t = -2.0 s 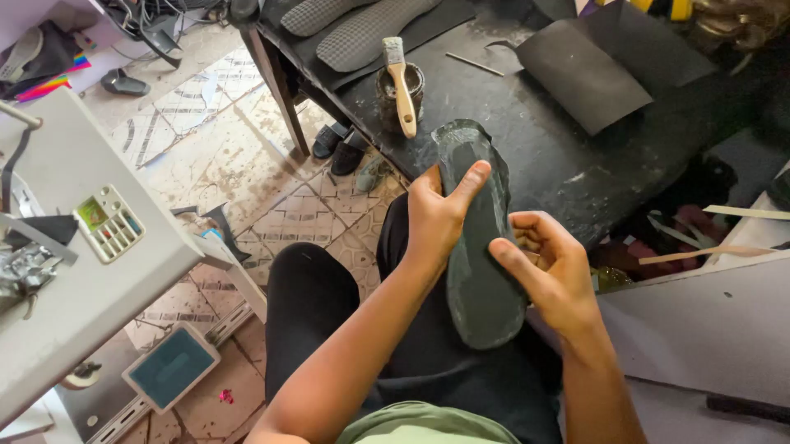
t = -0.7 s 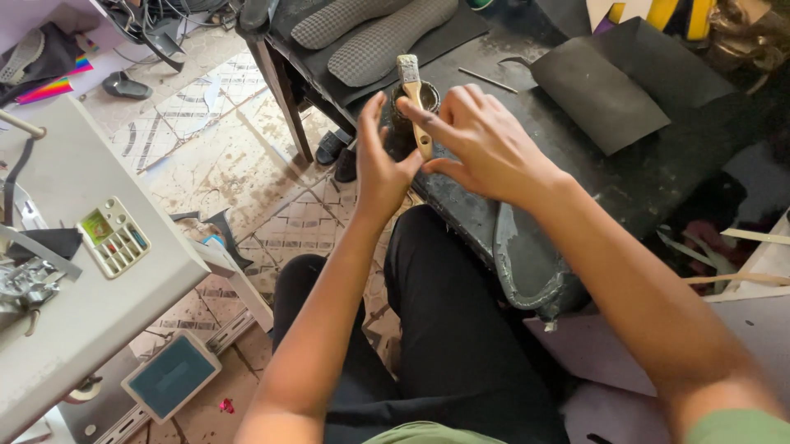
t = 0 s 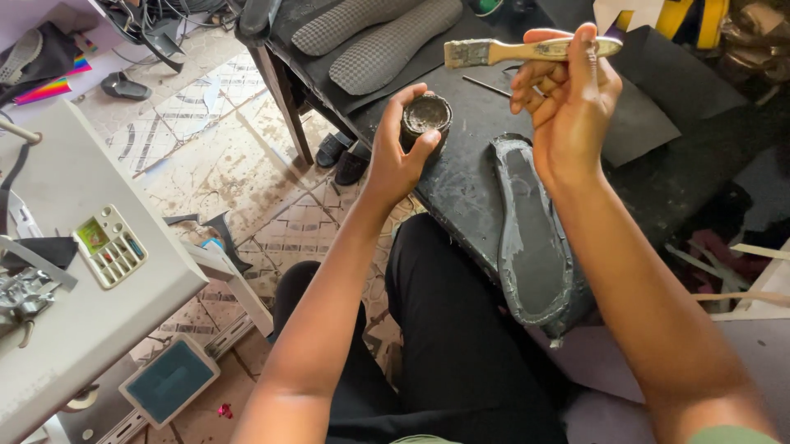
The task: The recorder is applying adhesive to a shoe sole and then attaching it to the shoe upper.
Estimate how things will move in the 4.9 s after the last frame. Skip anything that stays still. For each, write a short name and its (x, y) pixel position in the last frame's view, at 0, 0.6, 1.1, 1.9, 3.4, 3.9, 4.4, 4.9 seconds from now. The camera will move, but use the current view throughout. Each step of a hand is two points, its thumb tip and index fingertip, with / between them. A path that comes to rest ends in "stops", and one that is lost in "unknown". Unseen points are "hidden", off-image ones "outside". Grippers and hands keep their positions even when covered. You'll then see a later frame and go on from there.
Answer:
black shoe sole with glued edge: (533, 231) (533, 231) (533, 231) (533, 231) (533, 231) (538, 241) (520, 250) (472, 326)
wooden-handled glue brush: (531, 51) (545, 60) (432, 102) (474, 89) hidden (647, 233) (720, 256) (647, 317)
round glue-crusted can lid: (427, 113) (428, 102) (421, 89) (427, 91) (432, 123) stops
left hand: (432, 133)/(422, 90) (428, 91)/(437, 99) (416, 71)/(439, 82) (421, 73)/(439, 90) (459, 172)/(461, 151) (550, 197)/(501, 129) (528, 226)/(529, 197) (472, 287)/(472, 256)
right hand: (597, 31)/(535, 43) (595, 43)/(543, 59) (422, 107)/(432, 103) (492, 57)/(482, 69) outside (674, 228)/(656, 246) (760, 265)/(731, 259) (703, 332)/(650, 315)

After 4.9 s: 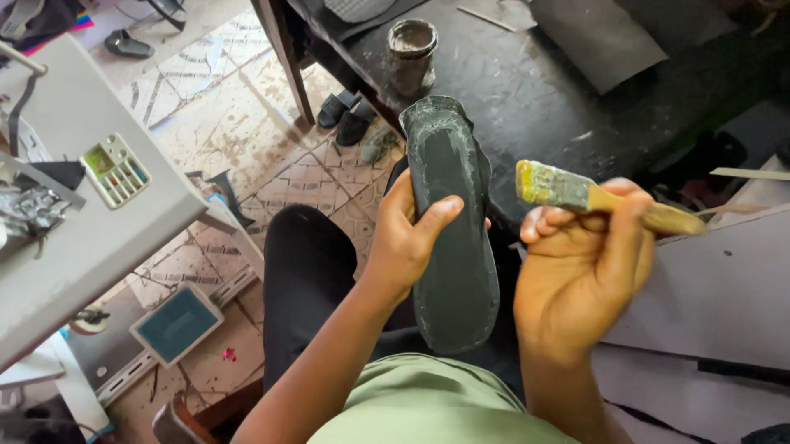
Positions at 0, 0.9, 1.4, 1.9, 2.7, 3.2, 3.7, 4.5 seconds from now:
black shoe sole with glued edge: (451, 228) (451, 252) (438, 246) (436, 247) (437, 245) (443, 249) stops
wooden-handled glue brush: (605, 201) (589, 251) (534, 277) (520, 268) (524, 242) (537, 231) (536, 245) (535, 234)
left hand: (453, 199)/(455, 175) (477, 270)/(450, 220) (466, 254)/(404, 200) (468, 255)/(423, 207) (468, 257)/(430, 212) (471, 262)/(434, 214) (471, 264)/(436, 217) (471, 266)/(428, 203)
right hand: (655, 213)/(610, 204) (604, 248)/(572, 238) (507, 260)/(517, 246) (489, 251)/(497, 244) (492, 229)/(499, 223) (502, 218)/(508, 216) (500, 233)/(508, 225) (500, 214)/(509, 207)

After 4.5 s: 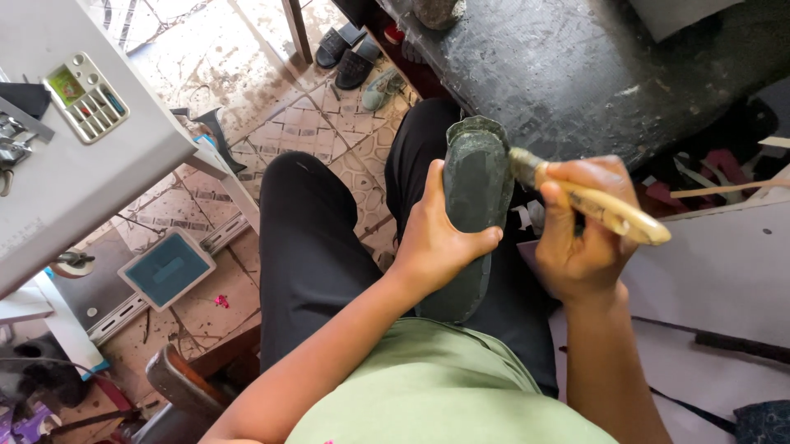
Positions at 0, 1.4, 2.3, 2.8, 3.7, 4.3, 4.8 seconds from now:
black shoe sole with glued edge: (472, 213) (466, 219) (466, 210) (458, 205) (463, 207) (457, 209) (511, 162)
wooden-handled glue brush: (584, 200) (554, 235) (557, 217) (602, 257) (561, 243) (713, 202) outside
left hand: (499, 232)/(454, 162) (486, 240)/(459, 186) (475, 214)/(458, 184) (468, 205)/(455, 177) (474, 215)/(457, 184) (468, 211)/(454, 182) (525, 135)/(513, 88)
right hand: (544, 175)/(556, 167) (524, 217)/(530, 213) (527, 205)/(534, 207) (560, 236)/(568, 228) (529, 223)/(534, 219) (694, 219)/(735, 197) outside

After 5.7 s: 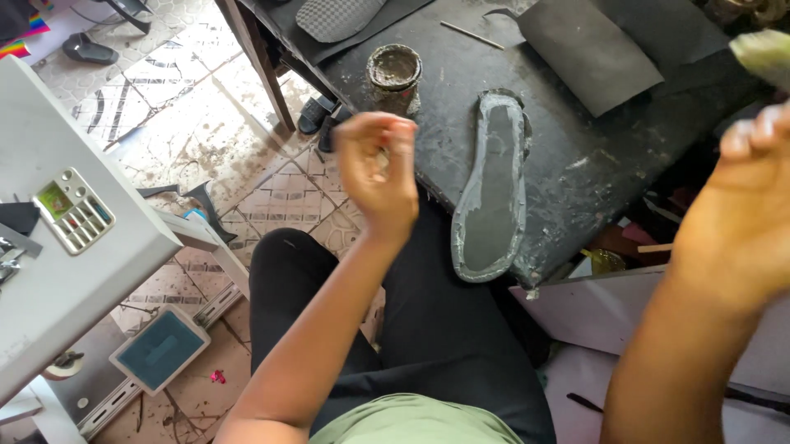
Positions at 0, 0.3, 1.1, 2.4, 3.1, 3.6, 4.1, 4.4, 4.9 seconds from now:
wooden-handled glue brush: (765, 55) (602, 6) (497, 6) (427, 39) (438, 25) (434, 74) (491, 86) (526, 94) (585, 107)
round glue-crusted can lid: (394, 64) (394, 64) (410, 51) (397, 43) (405, 46) (401, 53) (408, 66) (402, 57) (402, 57)
left hand: (408, 126)/(400, 116) (397, 82)/(380, 51) (409, 26)/(389, 42) (412, 25)/(405, 30) (414, 26)/(399, 42) (409, 35)/(399, 50) (414, 78)/(398, 49) (438, 126)/(426, 101) (512, 212)/(478, 136)
right hand: outside outside (485, 1)/(484, 3) (420, 47)/(437, 39) (434, 21)/(447, 17) (426, 57)/(435, 50) outside outside (559, 106)/(574, 101)

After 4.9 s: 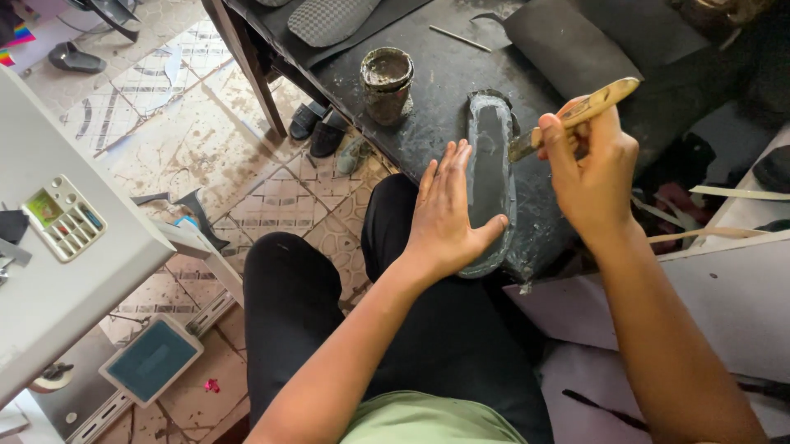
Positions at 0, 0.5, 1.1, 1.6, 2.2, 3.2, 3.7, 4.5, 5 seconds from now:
wooden-handled glue brush: (571, 117) (546, 124) (541, 126) (547, 129) (568, 91) (557, 116) (560, 114) (569, 115) (568, 86)
right hand: (545, 116)/(561, 111) (523, 121)/(541, 116) (517, 124)/(532, 121) (520, 128)/(536, 129) (540, 91)/(554, 90) (533, 113)/(545, 108) (538, 108)/(549, 106) (543, 106)/(555, 109) (545, 79)/(557, 80)

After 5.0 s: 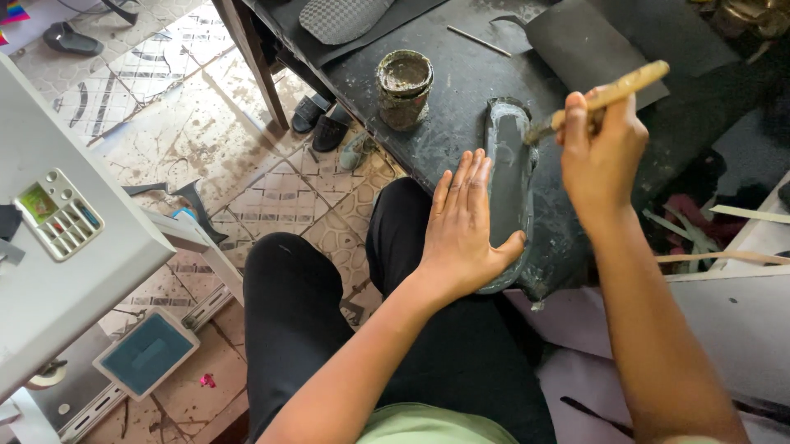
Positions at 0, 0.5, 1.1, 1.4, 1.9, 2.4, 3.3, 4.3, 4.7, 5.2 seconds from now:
black shoe sole with glued edge: (507, 195) (507, 195) (507, 195) (507, 195) (507, 195) (507, 195) (507, 195) (491, 246) (495, 274) (487, 332)
wooden-handled glue brush: (595, 101) (577, 61) (603, 127) (619, 167) (554, 132) (424, 87) (433, 87) stops
left hand: (518, 236)/(482, 158) (519, 236)/(485, 158) (519, 236)/(483, 158) (520, 237)/(485, 160) (519, 237)/(484, 161) (521, 237)/(486, 167) (517, 235)/(485, 158) (487, 222)/(487, 210) (493, 261)/(491, 252) (475, 317)/(485, 290)
right hand: (574, 96)/(586, 96) (556, 55)/(569, 59) outside (600, 181)/(604, 160) (521, 164)/(534, 118) (393, 149)/(415, 52) (537, 119)/(542, 114) (666, 182)/(624, 193) (566, 247)/(600, 252) (577, 324)/(593, 333)

